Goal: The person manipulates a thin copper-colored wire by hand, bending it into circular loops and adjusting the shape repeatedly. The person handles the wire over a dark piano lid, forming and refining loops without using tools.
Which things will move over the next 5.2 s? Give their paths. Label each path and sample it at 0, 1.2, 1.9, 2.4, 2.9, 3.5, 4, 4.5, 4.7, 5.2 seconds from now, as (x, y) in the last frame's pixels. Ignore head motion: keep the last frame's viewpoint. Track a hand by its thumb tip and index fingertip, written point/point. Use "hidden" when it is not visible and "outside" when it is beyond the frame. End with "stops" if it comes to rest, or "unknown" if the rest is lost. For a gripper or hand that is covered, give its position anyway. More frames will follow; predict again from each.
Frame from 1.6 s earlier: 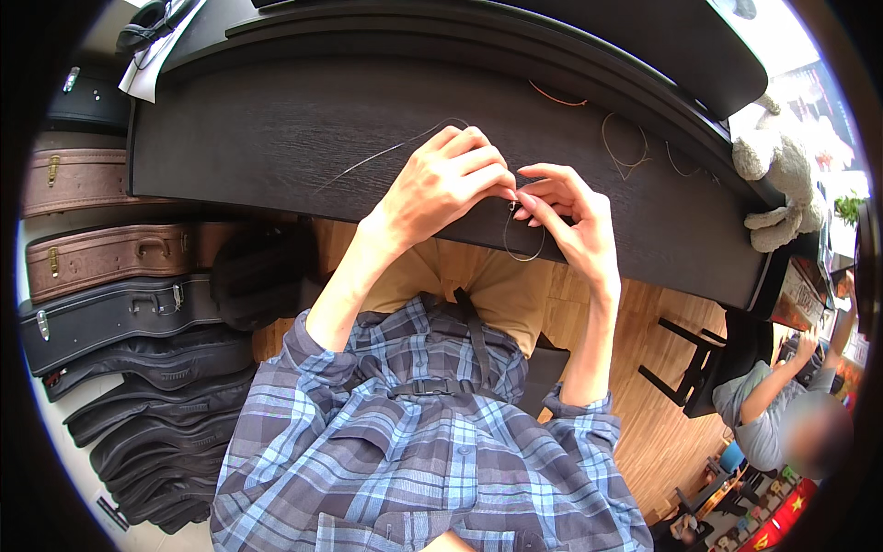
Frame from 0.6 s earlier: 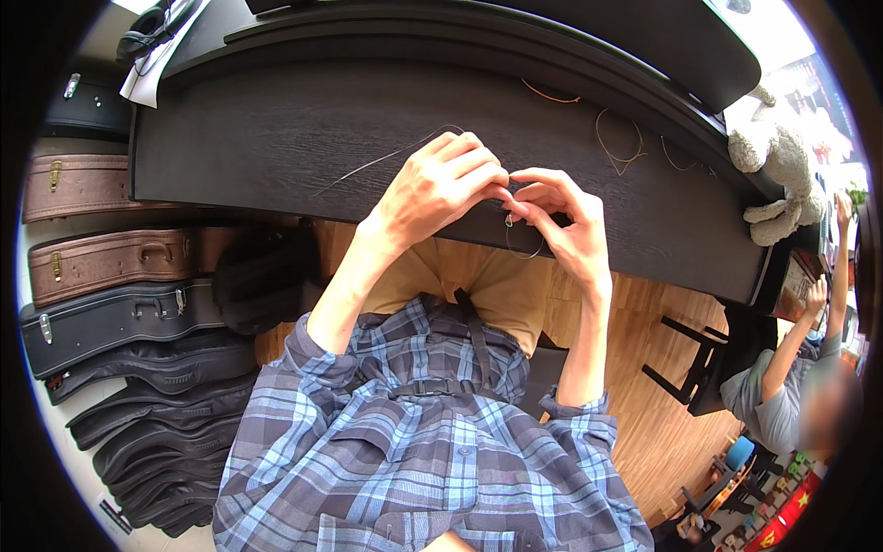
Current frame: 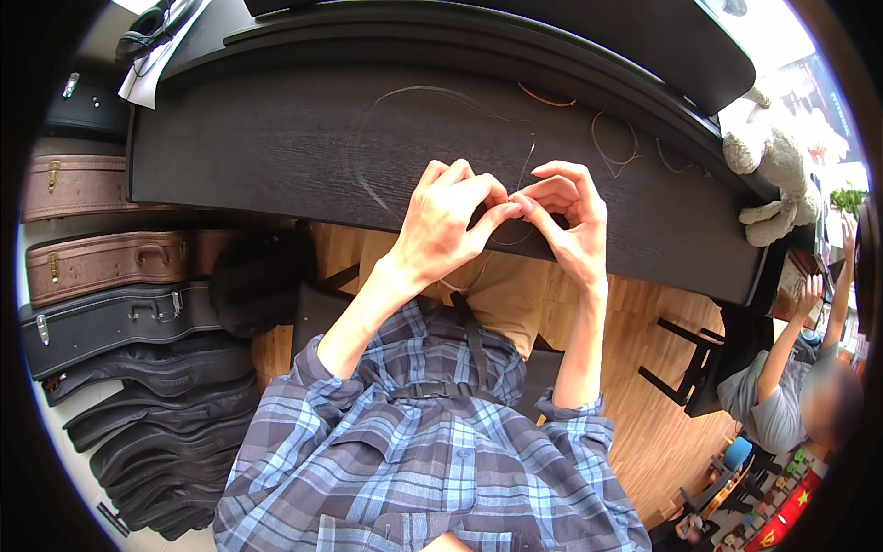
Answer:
thin silvery wire: (508, 201) (516, 150) (522, 172) (503, 173) (509, 169) (502, 158) (513, 175) stops
left hand: (516, 213)/(498, 203) (490, 143)/(495, 151) (486, 152)/(492, 158) (467, 135)/(475, 144) (474, 140)/(481, 150) (454, 125)/(466, 133) (481, 152)/(488, 162) (498, 163)/(501, 170) (505, 165)/(506, 170) (492, 148)/(495, 156)
right hand: (520, 200)/(535, 168) (552, 184)/(539, 168) (512, 195)/(511, 190) (562, 203)/(575, 184) (496, 198)/(522, 141) (491, 219)/(496, 213) (506, 197)/(502, 190) (508, 205)/(507, 191) (512, 201)/(531, 177) (510, 223)/(512, 207)

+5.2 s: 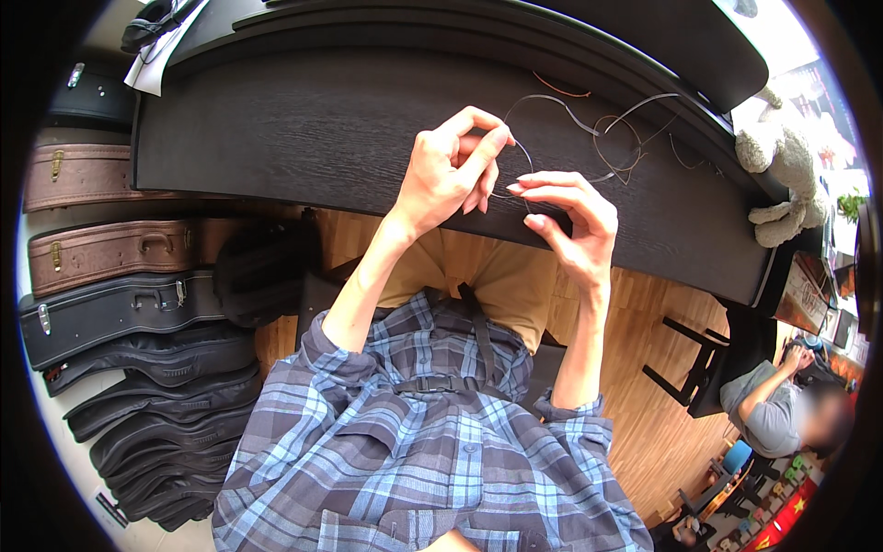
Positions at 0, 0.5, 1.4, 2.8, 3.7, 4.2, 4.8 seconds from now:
thin silvery wire: (530, 168) (530, 167) (504, 154) (524, 167) (519, 165) (524, 168) (528, 169)
left hand: (506, 137)/(508, 146) (508, 148)/(510, 155) (474, 115)/(483, 125) (494, 135)/(495, 151) (501, 150)/(504, 161) (495, 144)/(504, 157) (504, 154)/(510, 161)
right hand: (522, 213)/(525, 197) (506, 209)/(517, 192) (648, 332)/(638, 329) (682, 267)/(688, 256) (528, 163)/(530, 153) (541, 164)/(544, 143) (557, 157)/(561, 143)

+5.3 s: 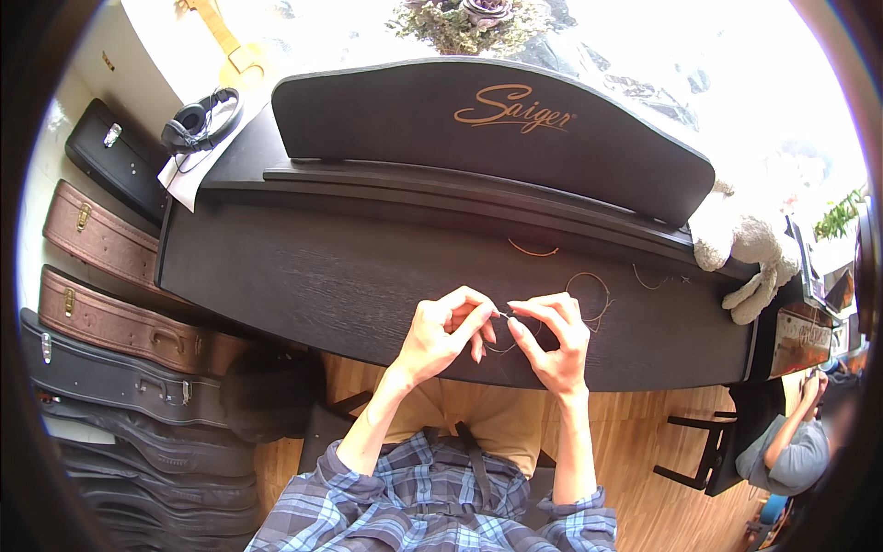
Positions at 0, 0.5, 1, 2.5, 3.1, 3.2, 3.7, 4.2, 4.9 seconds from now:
left hand: (490, 310)/(494, 315) (495, 315)/(495, 318) (491, 312)/(498, 303) (486, 313)/(483, 309) (492, 318)/(491, 316) (490, 311)/(491, 311) (487, 307)/(491, 305) (481, 303)/(485, 298) (480, 299)/(483, 300)
right hand: (512, 324)/(516, 304) (515, 322)/(517, 314) (520, 318)/(525, 311) (510, 325)/(519, 295) (517, 327)/(524, 305) (517, 324)/(523, 305) (524, 319)/(528, 304) (526, 344)/(519, 332) (470, 407)/(490, 401)

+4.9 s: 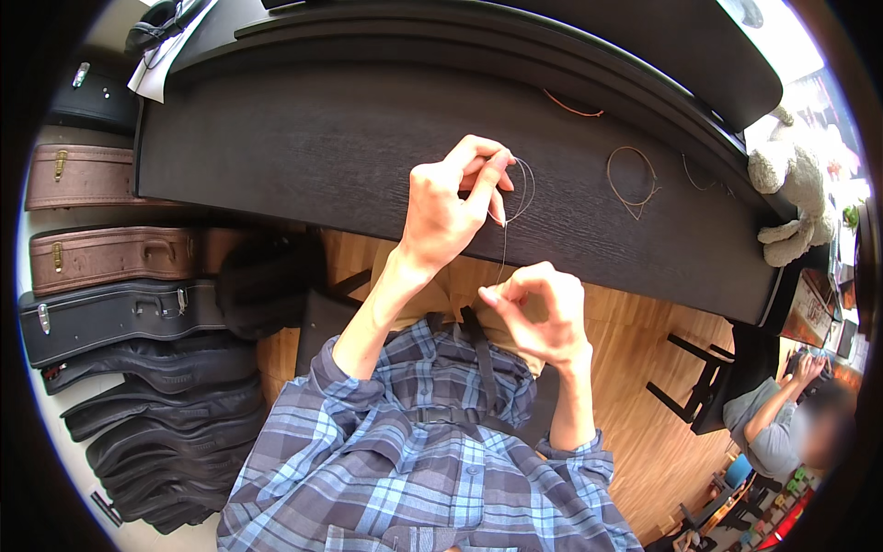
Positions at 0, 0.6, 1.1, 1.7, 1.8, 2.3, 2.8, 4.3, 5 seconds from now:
thin silvery wire: (517, 193) (539, 184) (539, 186) (532, 193) (532, 192) (532, 198) (540, 188) (524, 197) (533, 199)
left hand: (504, 159)/(507, 161) (512, 167)/(511, 168) (514, 170)/(514, 170) (517, 174)/(518, 172) (518, 174)/(519, 171) (516, 175)/(519, 170) (514, 172)/(524, 167) (519, 176)/(519, 158) (517, 175)/(523, 176)
right hand: (483, 294)/(509, 288) (530, 231)/(548, 208) (544, 199)/(579, 158) (549, 198)/(578, 159) (552, 196)/(585, 160) (552, 203)/(573, 165) (552, 203)/(565, 171) (542, 199)/(546, 185) (555, 196)/(575, 168)

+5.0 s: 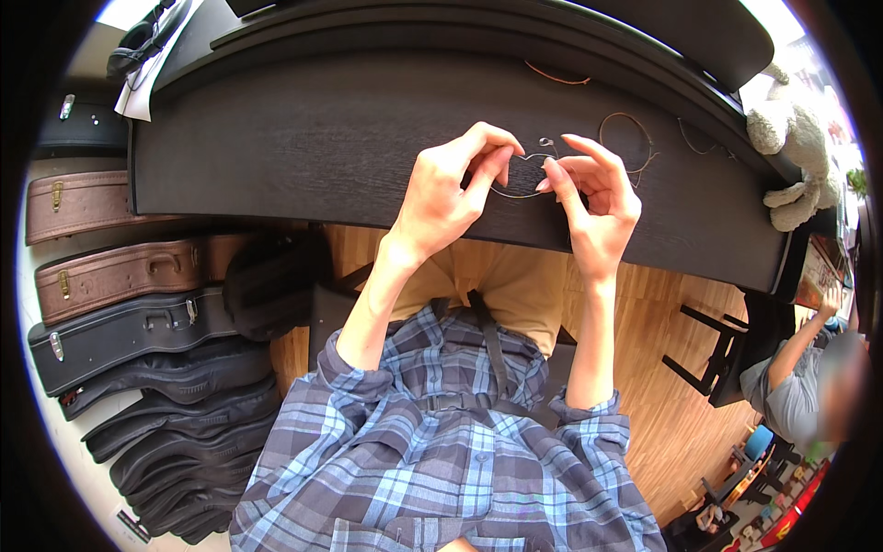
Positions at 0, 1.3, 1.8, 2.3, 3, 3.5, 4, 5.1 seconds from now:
thin silvery wire: (524, 174) (521, 176) (520, 175) (514, 177) (510, 183) (514, 188) (531, 159) (501, 157)
left hand: (505, 151)/(512, 151) (494, 151)/(501, 158) (503, 157)/(511, 157) (501, 158)/(507, 153) (505, 155)/(505, 146) (513, 166)/(513, 160) (516, 162)/(514, 137) (468, 122)/(467, 114)
right hand: (547, 169)/(565, 139) (543, 172)/(559, 146) (539, 172)/(546, 157) (532, 173)/(531, 156) (534, 178)/(531, 162) (535, 182)/(533, 171) (546, 168)/(557, 142) (530, 175)/(526, 167)

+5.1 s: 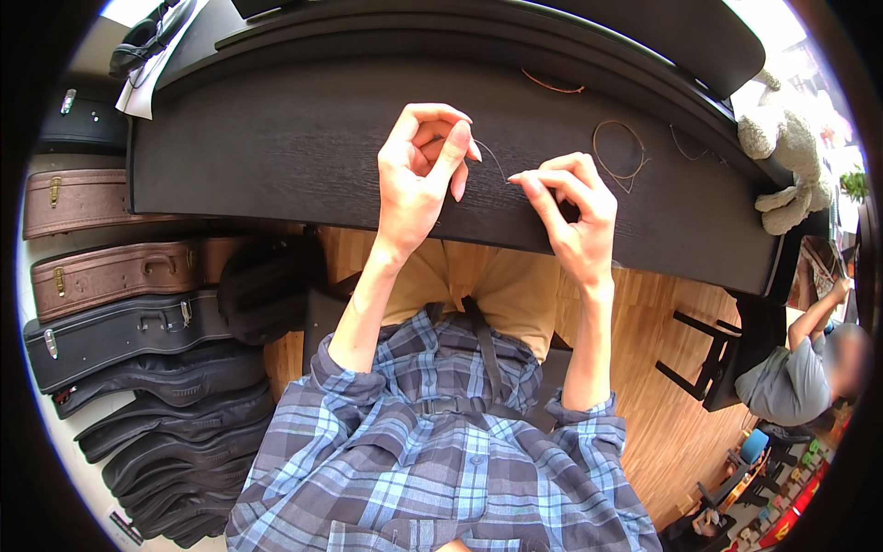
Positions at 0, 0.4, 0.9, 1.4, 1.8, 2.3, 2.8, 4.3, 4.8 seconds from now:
thin silvery wire: (497, 163) (517, 166) (535, 149) (520, 174) (520, 170) (536, 150) (536, 167) (536, 156) (535, 154)
left hand: (466, 128)/(465, 120) (464, 129)/(485, 128) (484, 151)/(487, 173) (487, 149)/(478, 146) (481, 135)/(481, 163) (482, 142)/(481, 170) (518, 190)/(498, 127) (511, 182)/(518, 189) (518, 192)/(520, 192)
right hand: (525, 180)/(522, 173) (517, 192)/(515, 190) (567, 175)/(559, 173) (528, 209)/(535, 199) (529, 195)/(534, 194) (517, 198)/(521, 183) (533, 195)/(526, 194) (550, 181)/(580, 141) (521, 203)/(532, 190)

